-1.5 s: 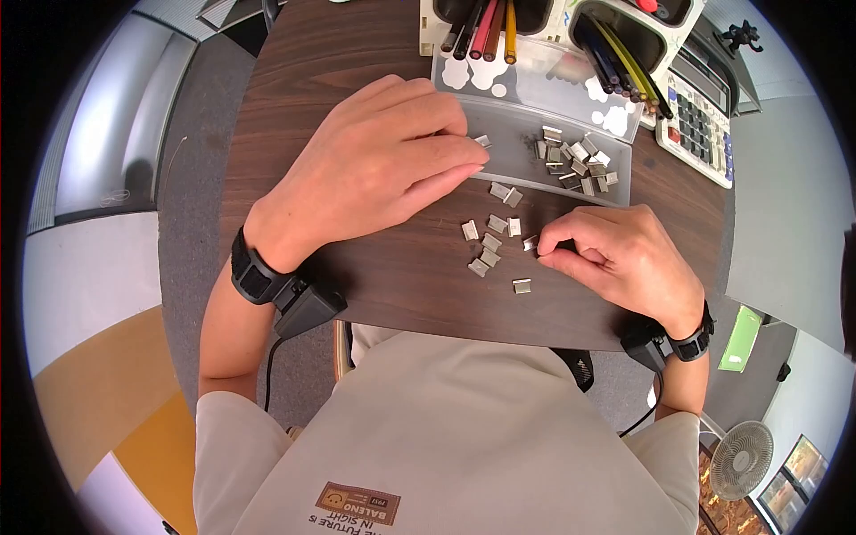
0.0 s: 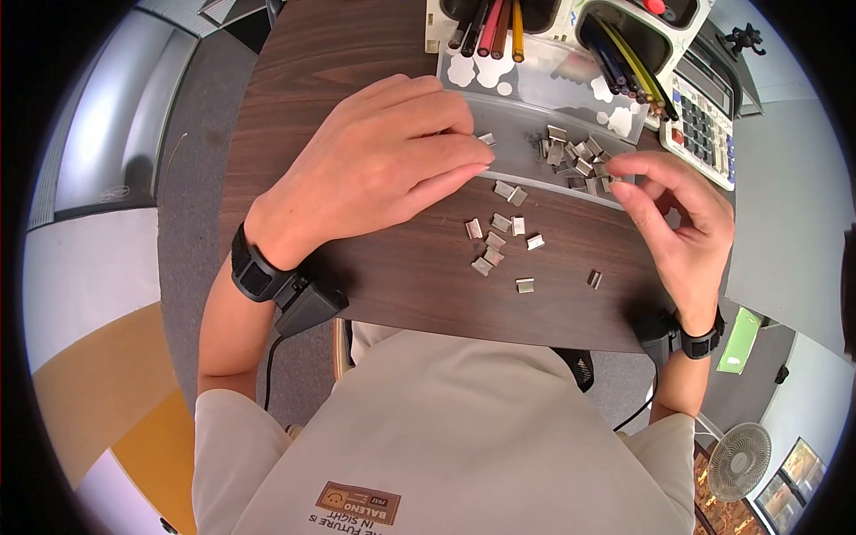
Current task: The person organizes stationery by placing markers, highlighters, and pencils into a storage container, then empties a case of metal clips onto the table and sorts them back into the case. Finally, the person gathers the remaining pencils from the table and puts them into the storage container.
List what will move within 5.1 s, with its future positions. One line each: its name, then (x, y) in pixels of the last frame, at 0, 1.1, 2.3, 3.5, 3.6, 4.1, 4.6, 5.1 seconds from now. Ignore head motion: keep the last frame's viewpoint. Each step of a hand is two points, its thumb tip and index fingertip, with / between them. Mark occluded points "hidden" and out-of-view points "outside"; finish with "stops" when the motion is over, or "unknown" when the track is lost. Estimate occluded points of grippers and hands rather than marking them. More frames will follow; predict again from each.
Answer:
small silver metal clip: (594, 278) (599, 214) hidden hidden hidden hidden hidden hidden
left hand: (465, 165)/(482, 153) (466, 163)/(480, 154) (494, 221)/(541, 179) (485, 187)/(499, 170) (486, 189)/(500, 172) (476, 188)/(485, 175) (479, 183)/(491, 167) (485, 178)/(498, 165)
right hand: (612, 186)/(615, 162) (604, 232)/(601, 213) (627, 204)/(592, 171) (558, 251)/(551, 232) (557, 253)/(552, 235) (611, 178)/(612, 156) (558, 269)/(550, 246) (546, 282)/(544, 271)

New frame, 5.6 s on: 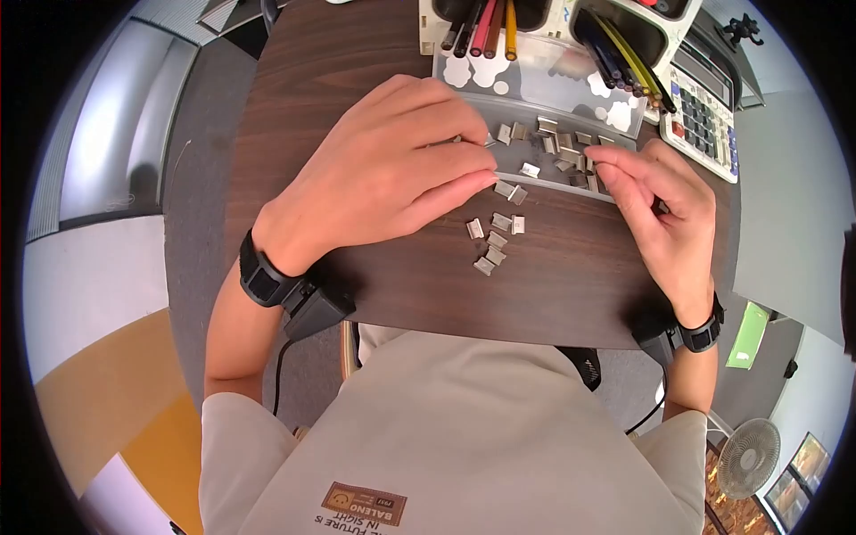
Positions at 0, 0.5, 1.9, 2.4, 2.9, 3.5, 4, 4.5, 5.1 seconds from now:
small silver metal clip: (518, 225) (518, 225) (518, 225) (535, 241) (540, 241) hidden hidden hidden hidden
small silver metal clip: (518, 195) (518, 195) (518, 195) (518, 195) (518, 195) (518, 195) (522, 194) (537, 222) (569, 166)
left hand: (472, 178)/(482, 166) (470, 181)/(482, 170) (472, 164)/(504, 152) (471, 153)/(488, 144) (453, 128)/(471, 116) (465, 167)/(489, 151) (467, 151)/(490, 136) (473, 152)/(491, 140) (470, 161)/(485, 148)
right hand: (602, 175)/(593, 153) (611, 166)/(593, 146) (581, 202)/(564, 186) (556, 250)/(541, 226) (548, 253)/(546, 232) (596, 173)/(591, 144) (560, 232)/(532, 193) (554, 241)/(548, 210) (578, 188)/(580, 147)

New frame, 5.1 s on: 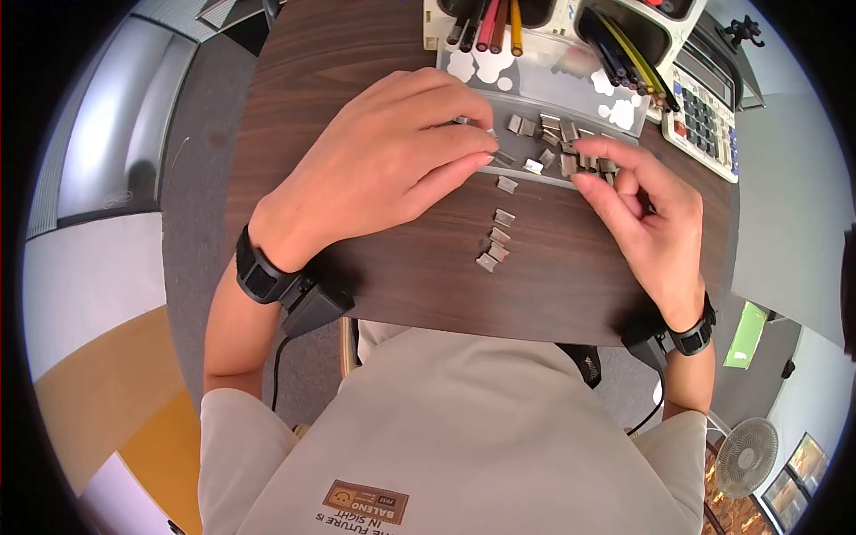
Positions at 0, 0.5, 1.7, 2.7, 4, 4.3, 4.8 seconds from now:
small silver metal clip: (504, 218) (504, 218) (527, 237) hidden hidden hidden hidden
left hand: (468, 159)/(483, 146) (460, 165)/(473, 153) (477, 170)/(489, 158) (460, 170)/(471, 159) (458, 171)/(467, 159) (452, 166)/(462, 155) (461, 160)/(471, 149)
right hand: (577, 187)/(580, 145) (610, 165)/(592, 136) (542, 245)/(532, 223) (606, 169)/(599, 145) (572, 177)/(567, 124) (537, 236)/(520, 205) (518, 270)/(505, 250)

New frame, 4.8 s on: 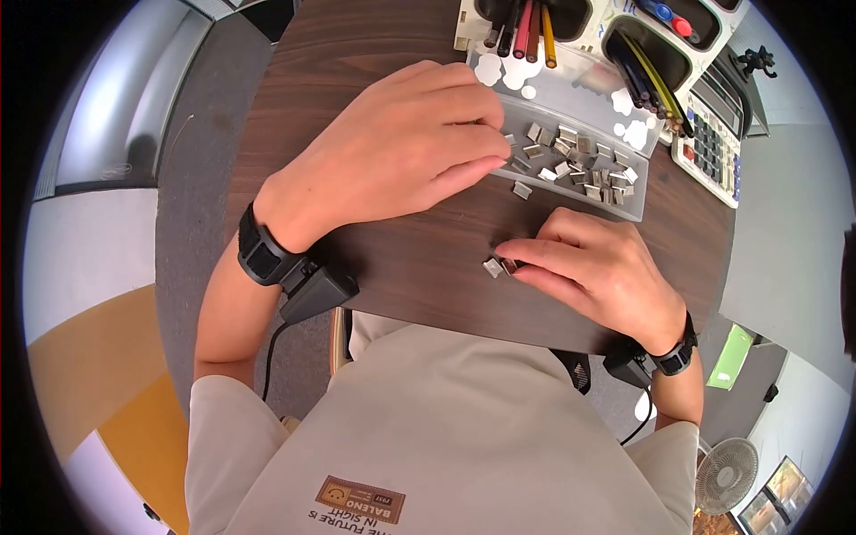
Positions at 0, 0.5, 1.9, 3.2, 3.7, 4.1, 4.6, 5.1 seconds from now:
small silver metal clip: (492, 267) (492, 267) (514, 267) hidden hidden hidden hidden hidden
left hand: (480, 163)/(493, 152) (474, 160)/(488, 149) (453, 102)/(451, 92) (463, 108)/(467, 96) (468, 121)/(475, 109) (491, 197)/(543, 162) (484, 164)/(518, 136) (480, 156)/(504, 137)
right hand: (525, 275)/(515, 255) (529, 274)/(529, 264) (506, 281)/(497, 259) (542, 270)/(550, 260) (602, 171)/(588, 123) (619, 189)/(598, 144) (583, 217)/(568, 182) (551, 235)/(552, 215)

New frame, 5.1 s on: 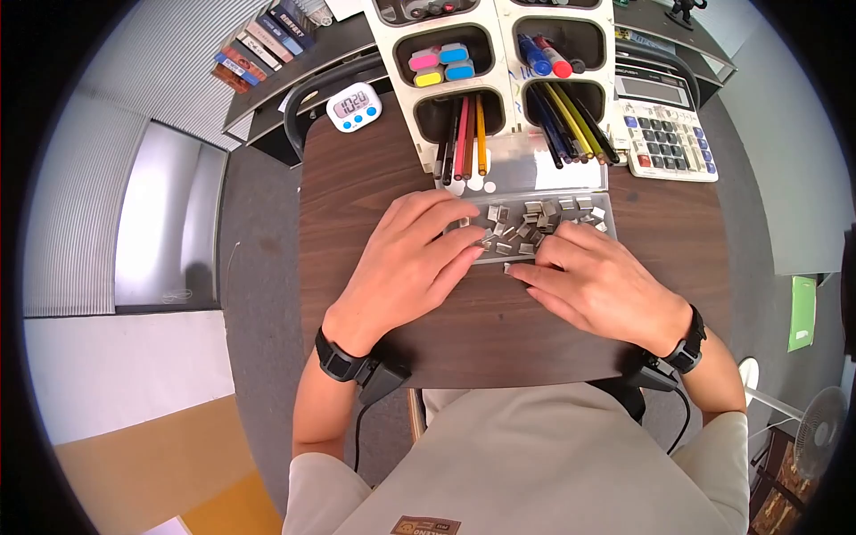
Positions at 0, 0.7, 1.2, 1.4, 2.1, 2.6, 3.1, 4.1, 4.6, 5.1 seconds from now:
translucent plastic case with stickers: (527, 229) (527, 229) (527, 229) (527, 229) (529, 225) (532, 241) (531, 251) (533, 254) (533, 256) (516, 263)
small silver metal clip: (508, 269) (520, 297) hidden hidden hidden hidden hidden hidden hidden hidden
left hand: (468, 254)/(478, 235) (464, 253)/(470, 237) (462, 254)/(469, 239) (460, 246)/(464, 234) (438, 204)/(429, 186) (447, 229)/(435, 217) (446, 236)/(432, 215) (464, 294)/(450, 255) (479, 305)/(454, 269) (494, 319)/(479, 280)
right hand: (539, 292)/(534, 277) (535, 298)/(540, 289) (553, 231)/(541, 211) (553, 240)/(543, 226) (620, 198)/(616, 198) (614, 214)/(608, 205) (615, 233)/(619, 216) (614, 240)/(601, 216) (609, 264)/(592, 218) (604, 255)/(581, 221)

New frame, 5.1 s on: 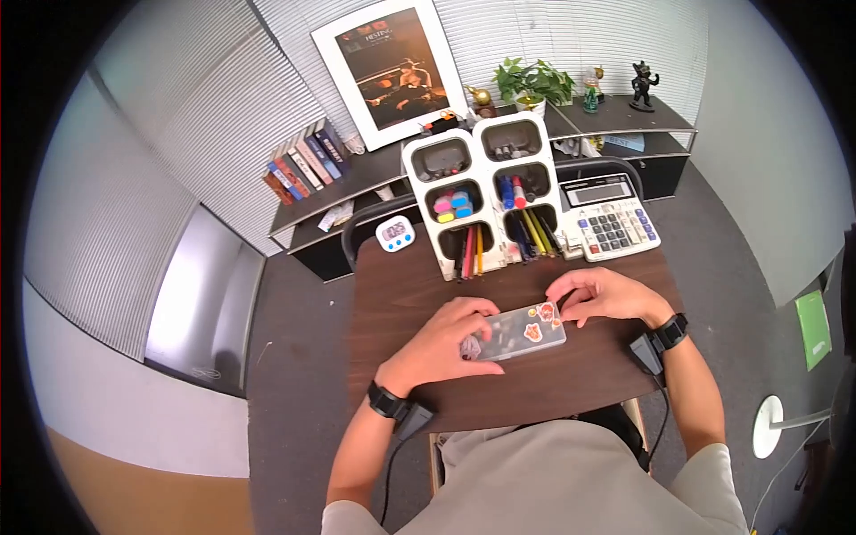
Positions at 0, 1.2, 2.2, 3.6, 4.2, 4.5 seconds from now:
translucent plastic case with stickers: (508, 334) (399, 270) stops
bunch of dark and yellow-green pencils: (534, 234) (534, 234) (534, 234) (552, 299) (530, 333) (534, 334)
left hand: (494, 369)/(481, 340) (394, 288)/(399, 254) (403, 267)/(397, 243) (484, 324)/(492, 298) (537, 391)/(552, 321) (541, 396)/(554, 330)
right hand: (566, 316)/(549, 299) (560, 307)/(548, 302) (569, 265)/(546, 289) (550, 310)/(537, 320) (529, 353)/(525, 372) (544, 338)/(563, 357)

